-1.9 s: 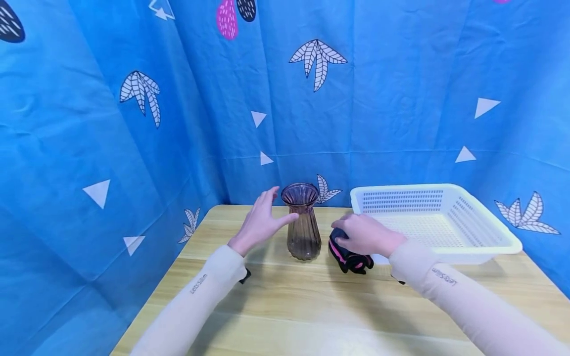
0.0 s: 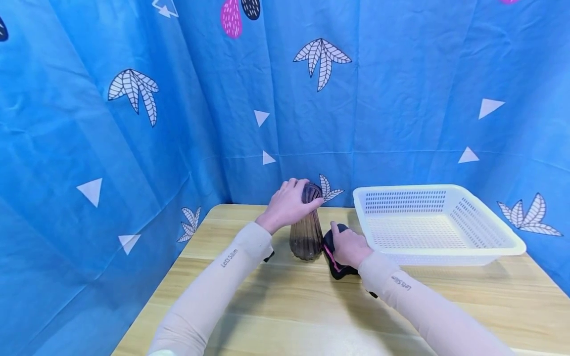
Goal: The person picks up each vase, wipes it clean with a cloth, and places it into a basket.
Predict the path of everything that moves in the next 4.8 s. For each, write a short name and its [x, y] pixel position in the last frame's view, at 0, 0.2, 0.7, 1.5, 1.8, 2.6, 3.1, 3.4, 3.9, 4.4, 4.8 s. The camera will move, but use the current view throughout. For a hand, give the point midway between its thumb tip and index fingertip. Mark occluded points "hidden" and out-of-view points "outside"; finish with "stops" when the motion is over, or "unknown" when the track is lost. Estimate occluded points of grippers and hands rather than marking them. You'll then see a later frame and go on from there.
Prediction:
dark gray and pink cloth: [338, 254] [337, 250] [327, 220] [325, 231] [326, 238] [330, 241] [326, 223] [326, 234] [332, 248] [329, 223] [329, 236]
right hand: [329, 237] [329, 233] [326, 204] [320, 219] [324, 231] [323, 230] [323, 208] [323, 223] [326, 236] [323, 208] [321, 222]

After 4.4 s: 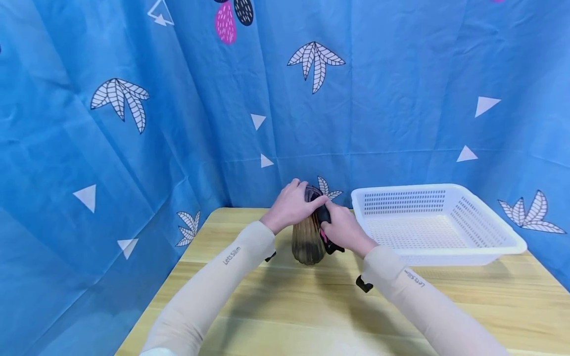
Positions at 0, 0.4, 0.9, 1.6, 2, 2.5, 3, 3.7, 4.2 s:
dark gray and pink cloth: [326, 225] [327, 239] [329, 250] [326, 231] [325, 232] [329, 250] [328, 248] [324, 235] [327, 250]
right hand: [320, 210] [319, 224] [322, 237] [320, 216] [319, 217] [322, 238] [322, 232] [317, 221] [321, 241]

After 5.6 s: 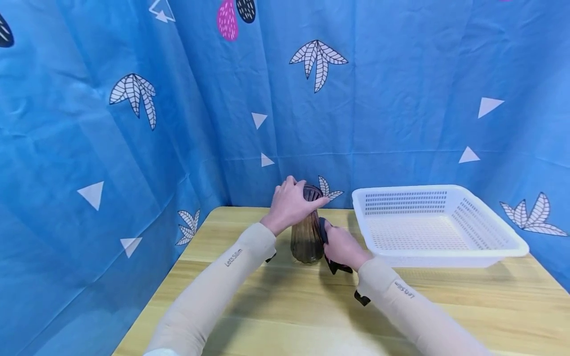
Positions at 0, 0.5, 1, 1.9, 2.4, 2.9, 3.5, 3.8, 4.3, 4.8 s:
dark gray and pink cloth: [327, 244] [328, 252] [325, 228] [328, 250] [328, 251] [325, 228] [327, 243] [329, 250] [330, 243] [324, 232]
right hand: [320, 233] [322, 239] [319, 212] [321, 236] [322, 237] [320, 211] [320, 229] [322, 238] [321, 225] [318, 216]

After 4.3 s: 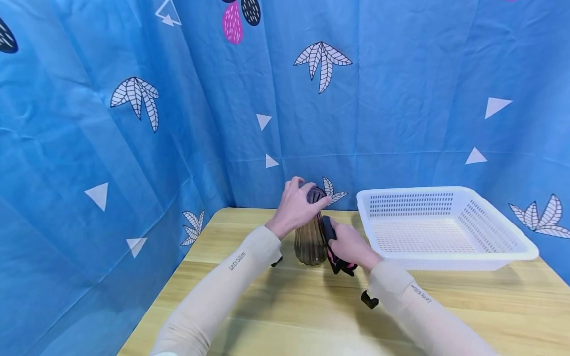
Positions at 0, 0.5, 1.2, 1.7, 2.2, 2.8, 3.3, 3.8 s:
dark gray and pink cloth: [334, 245] [328, 234] [332, 253] [332, 249] [327, 230] [331, 252] [334, 251] [329, 229]
right hand: [325, 227] [323, 218] [327, 242] [326, 234] [322, 213] [326, 239] [327, 234] [323, 212]

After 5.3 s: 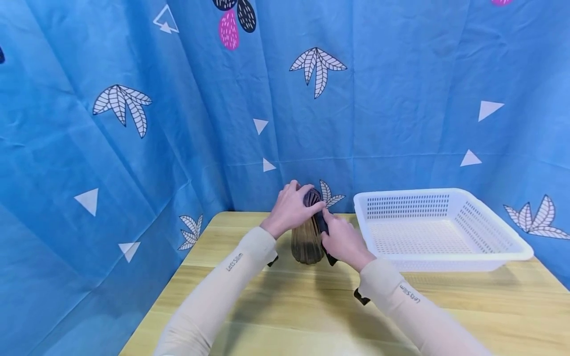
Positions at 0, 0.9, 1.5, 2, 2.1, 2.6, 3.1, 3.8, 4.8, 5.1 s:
dark gray and pink cloth: [324, 235] [331, 254] [329, 240] [326, 241] [326, 246] [330, 253] [325, 230] [332, 251] [328, 231] [330, 245]
right hand: [320, 219] [325, 240] [322, 224] [320, 226] [321, 232] [324, 239] [320, 210] [324, 235] [322, 211] [323, 229]

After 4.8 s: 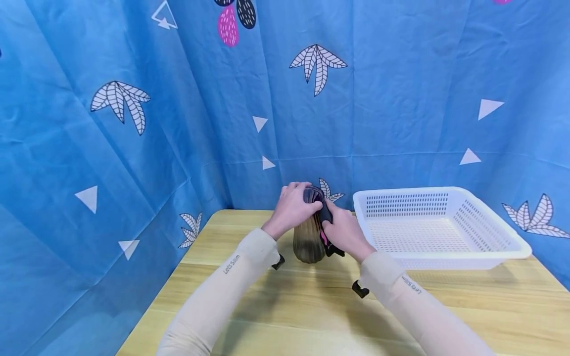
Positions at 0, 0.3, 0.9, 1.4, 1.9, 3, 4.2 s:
dark gray and pink cloth: [327, 228] [328, 242] [331, 252] [328, 232] [329, 241] [327, 237] [332, 254]
right hand: [321, 208] [322, 226] [326, 237] [323, 212] [325, 225] [322, 218] [326, 240]

